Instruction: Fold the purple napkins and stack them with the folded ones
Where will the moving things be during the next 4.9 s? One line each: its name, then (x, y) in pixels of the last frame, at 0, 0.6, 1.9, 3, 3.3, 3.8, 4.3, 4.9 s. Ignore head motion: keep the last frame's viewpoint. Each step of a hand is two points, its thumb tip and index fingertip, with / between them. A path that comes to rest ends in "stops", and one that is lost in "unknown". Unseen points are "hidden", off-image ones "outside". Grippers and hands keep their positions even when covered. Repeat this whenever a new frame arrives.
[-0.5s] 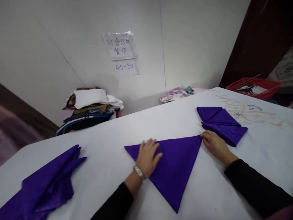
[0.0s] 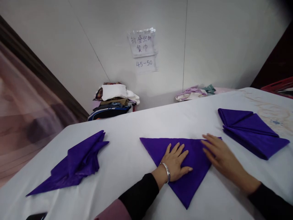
purple cloth napkin: (184, 161) (181, 162) (182, 162) (181, 161) (181, 161) (180, 160) (179, 160) (176, 157)
left hand: (193, 170)/(190, 151) (162, 146)/(159, 136) (158, 143)/(159, 140) (164, 143)/(163, 135) (178, 160)/(174, 145) (176, 158)/(173, 144) (177, 159)/(175, 144) (186, 186)/(191, 188)

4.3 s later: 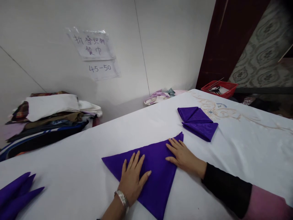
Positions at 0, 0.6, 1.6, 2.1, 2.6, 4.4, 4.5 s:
purple cloth napkin: (151, 171) (148, 170) (147, 169) (148, 170) (150, 169) outside outside
left hand: (149, 171)/(146, 155) (161, 199)/(166, 199) unknown
right hand: (167, 159)/(165, 144) (184, 133)/(180, 130) (185, 134)/(180, 129) (185, 136)/(180, 136) (185, 140)/(182, 140) outside unknown

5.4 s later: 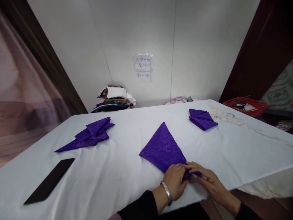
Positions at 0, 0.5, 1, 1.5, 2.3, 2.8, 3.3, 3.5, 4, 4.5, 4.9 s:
purple cloth napkin: (164, 150) (169, 157) (167, 145) (164, 146) (165, 145) (165, 144) (164, 146) (166, 153) (168, 158) (169, 157) (166, 149)
left hand: (188, 182)/(190, 169) (147, 165)/(153, 158) (144, 159)/(147, 154) (144, 156)/(145, 152) (144, 158)/(143, 155) (143, 159)/(143, 158) (143, 161)/(144, 161) (142, 165)/(144, 164) (140, 165)/(144, 161) (141, 165)/(146, 162) (144, 164)/(146, 163)
right hand: (195, 176)/(188, 173) (192, 172)/(191, 175) (172, 127)/(173, 128) (168, 127)/(171, 129) (169, 126)/(172, 129) (171, 125)/(174, 128) (193, 141)/(191, 139) (200, 157)/(195, 157) (203, 172)/(197, 172) (203, 172)/(198, 174) (196, 146)/(195, 147)

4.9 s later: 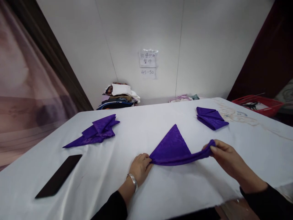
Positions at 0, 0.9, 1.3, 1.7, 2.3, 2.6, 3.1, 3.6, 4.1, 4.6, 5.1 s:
purple cloth napkin: (175, 149) (172, 146) (171, 146) (171, 145) (171, 144) (169, 141) (159, 141) (163, 156) (163, 154) (163, 153) (164, 156)
left hand: (151, 164)/(153, 162) (148, 159)/(150, 161) (148, 159)/(149, 162) (149, 158)/(149, 162) (148, 158)/(148, 161) (145, 157)/(145, 161) (129, 154)/(133, 152) (136, 166)/(142, 163) (173, 174)/(169, 157) (172, 174)/(170, 156) (158, 175)/(156, 157)
right hand: (210, 147)/(208, 148) (174, 126)/(177, 128) (174, 126)/(177, 128) (174, 126)/(173, 124) (175, 124)/(176, 125) (176, 116)/(178, 118) (185, 133)/(184, 134) (192, 161)/(190, 162) (192, 162)/(187, 158) (166, 171)/(163, 154) (180, 176)/(176, 158)

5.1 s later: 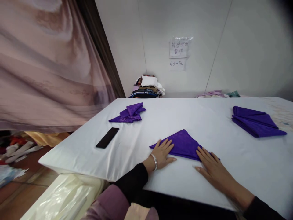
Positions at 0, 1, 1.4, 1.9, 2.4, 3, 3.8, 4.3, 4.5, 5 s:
purple cloth napkin: (184, 145) (182, 145) (183, 144) (183, 144) (181, 143) (179, 139) (178, 139) (177, 140) (175, 141) (175, 141)
left hand: (176, 159)/(175, 144) (148, 145)/(150, 146) (180, 150)/(180, 138) (181, 149)/(179, 138) (185, 152)/(190, 150) (187, 155)/(193, 151) (186, 154)/(192, 151) (188, 157)/(189, 155) (184, 151)/(187, 154) (175, 142)/(177, 143)
right hand: (196, 168)/(195, 151) (196, 167)/(194, 151) (196, 167)/(194, 150) (201, 168)/(197, 152) (210, 170)/(206, 156) (205, 167)/(198, 159) (202, 159)/(197, 148) (190, 149)/(186, 149) (185, 149)/(181, 136) (185, 145)/(180, 141)

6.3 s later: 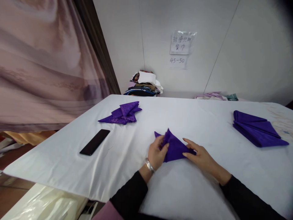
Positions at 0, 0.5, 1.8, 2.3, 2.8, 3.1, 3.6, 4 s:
purple cloth napkin: (174, 148) (181, 163) (179, 165) (180, 164) (179, 162) (179, 162) (176, 159) (166, 147)
left hand: (169, 145)/(168, 138) (182, 192)/(189, 191) (164, 157)/(165, 157) (162, 138)/(159, 139) (160, 133)/(158, 132) (160, 132)/(158, 129) (156, 134)/(155, 132) (143, 134)/(142, 132)
right hand: (185, 153)/(183, 140) (202, 174)/(193, 168) (172, 177)/(175, 180) (171, 185)/(173, 181) (174, 184)/(174, 184) (172, 188)/(173, 187) (178, 193)/(174, 189) (178, 173)/(173, 173)

